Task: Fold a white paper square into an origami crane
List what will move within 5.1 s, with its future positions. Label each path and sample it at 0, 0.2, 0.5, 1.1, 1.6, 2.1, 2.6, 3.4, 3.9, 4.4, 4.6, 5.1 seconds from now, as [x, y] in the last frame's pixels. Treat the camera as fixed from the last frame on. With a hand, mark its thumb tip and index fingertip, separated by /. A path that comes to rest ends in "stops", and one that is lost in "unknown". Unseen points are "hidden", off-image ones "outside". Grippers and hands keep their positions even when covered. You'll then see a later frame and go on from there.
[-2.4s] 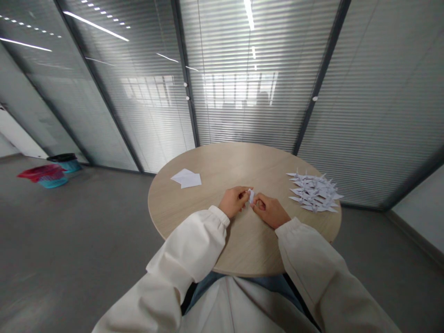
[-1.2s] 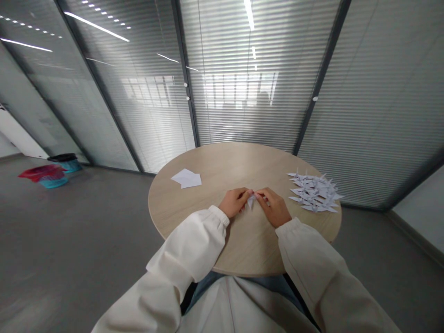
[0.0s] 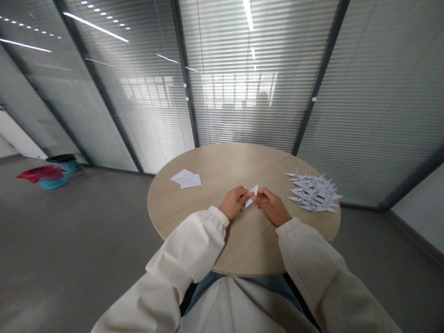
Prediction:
left hand: [253, 194]/[250, 205] [254, 194]/[249, 206] [254, 194]/[252, 200] [251, 192]/[249, 200] [249, 190]/[249, 197] [253, 196]/[255, 193] [254, 193]/[254, 199] [251, 192]/[251, 197] [250, 193]/[251, 198] [252, 192]/[251, 199] [253, 193]/[253, 201] [256, 198]/[253, 205]
right hand: [254, 197]/[256, 198] [254, 198]/[255, 201] [255, 198]/[258, 202] [257, 197]/[255, 200] [257, 196]/[256, 199] [255, 197]/[256, 199] [253, 200]/[253, 198] [251, 207]/[251, 199] [254, 202]/[251, 200] [253, 200]/[250, 198] [254, 198]/[254, 199] [257, 195]/[256, 197]

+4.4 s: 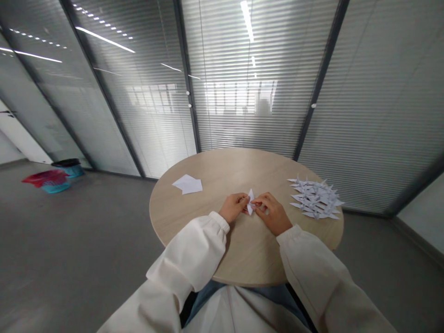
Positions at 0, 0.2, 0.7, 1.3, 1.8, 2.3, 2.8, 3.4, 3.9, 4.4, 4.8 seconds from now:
right hand: [255, 206]/[252, 204] [256, 204]/[255, 204] [258, 201]/[258, 203] [257, 201]/[256, 201] [256, 203]/[256, 207] [256, 204]/[256, 207] [252, 208]/[252, 208] [252, 207]/[252, 216] [253, 204]/[254, 212] stops

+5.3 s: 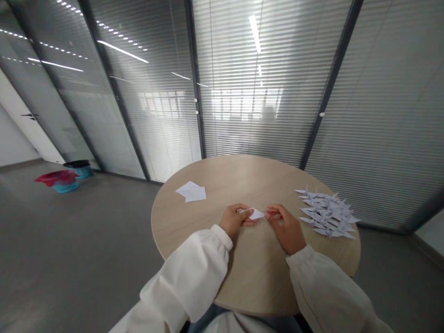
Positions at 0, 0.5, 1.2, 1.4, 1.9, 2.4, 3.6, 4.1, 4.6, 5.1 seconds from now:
left hand: [256, 210]/[252, 212] [261, 214]/[258, 218] [263, 215]/[259, 218] [263, 215]/[260, 218] [263, 216]/[260, 218] [262, 215]/[259, 215] [265, 218]/[262, 215] stops
right hand: [267, 215]/[266, 211] [259, 224]/[259, 221] [260, 223]/[260, 221] [260, 222]/[260, 220] [261, 222]/[260, 220] [263, 219]/[262, 219] [266, 215]/[265, 216] [266, 215]/[266, 216] [265, 216]/[273, 209] [264, 218]/[270, 205]

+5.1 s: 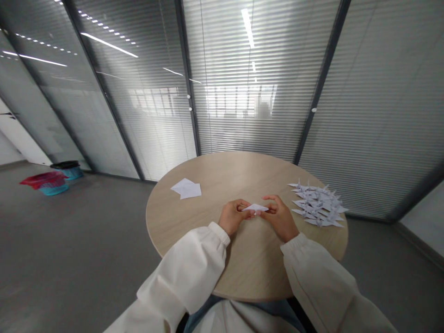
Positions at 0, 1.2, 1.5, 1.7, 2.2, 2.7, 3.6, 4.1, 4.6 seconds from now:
right hand: [257, 211]/[263, 199] [260, 211]/[266, 200] [258, 211]/[265, 198] [257, 212]/[263, 199] [257, 217]/[260, 202] [257, 212]/[257, 202] [260, 210]/[254, 204] [261, 209]/[257, 207] [261, 209]/[256, 208]

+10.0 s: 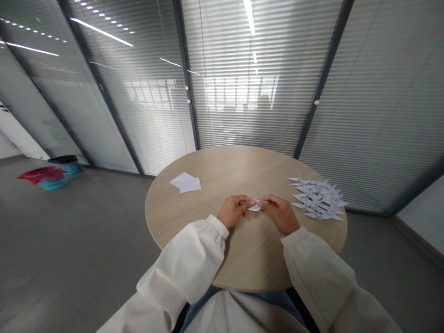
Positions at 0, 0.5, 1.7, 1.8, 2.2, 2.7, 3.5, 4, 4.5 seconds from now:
left hand: [259, 203]/[257, 208] [258, 202]/[257, 209] [257, 201]/[255, 210] [253, 196]/[255, 207] [251, 194]/[256, 203] [254, 202]/[254, 199] [256, 209]/[255, 203] stops
right hand: [261, 203]/[259, 204] [260, 202]/[258, 204] [262, 201]/[261, 204] [262, 200]/[260, 202] [261, 202]/[257, 202] [260, 204]/[256, 203] [259, 205]/[258, 204] [258, 206]/[266, 195] [258, 205]/[266, 193]

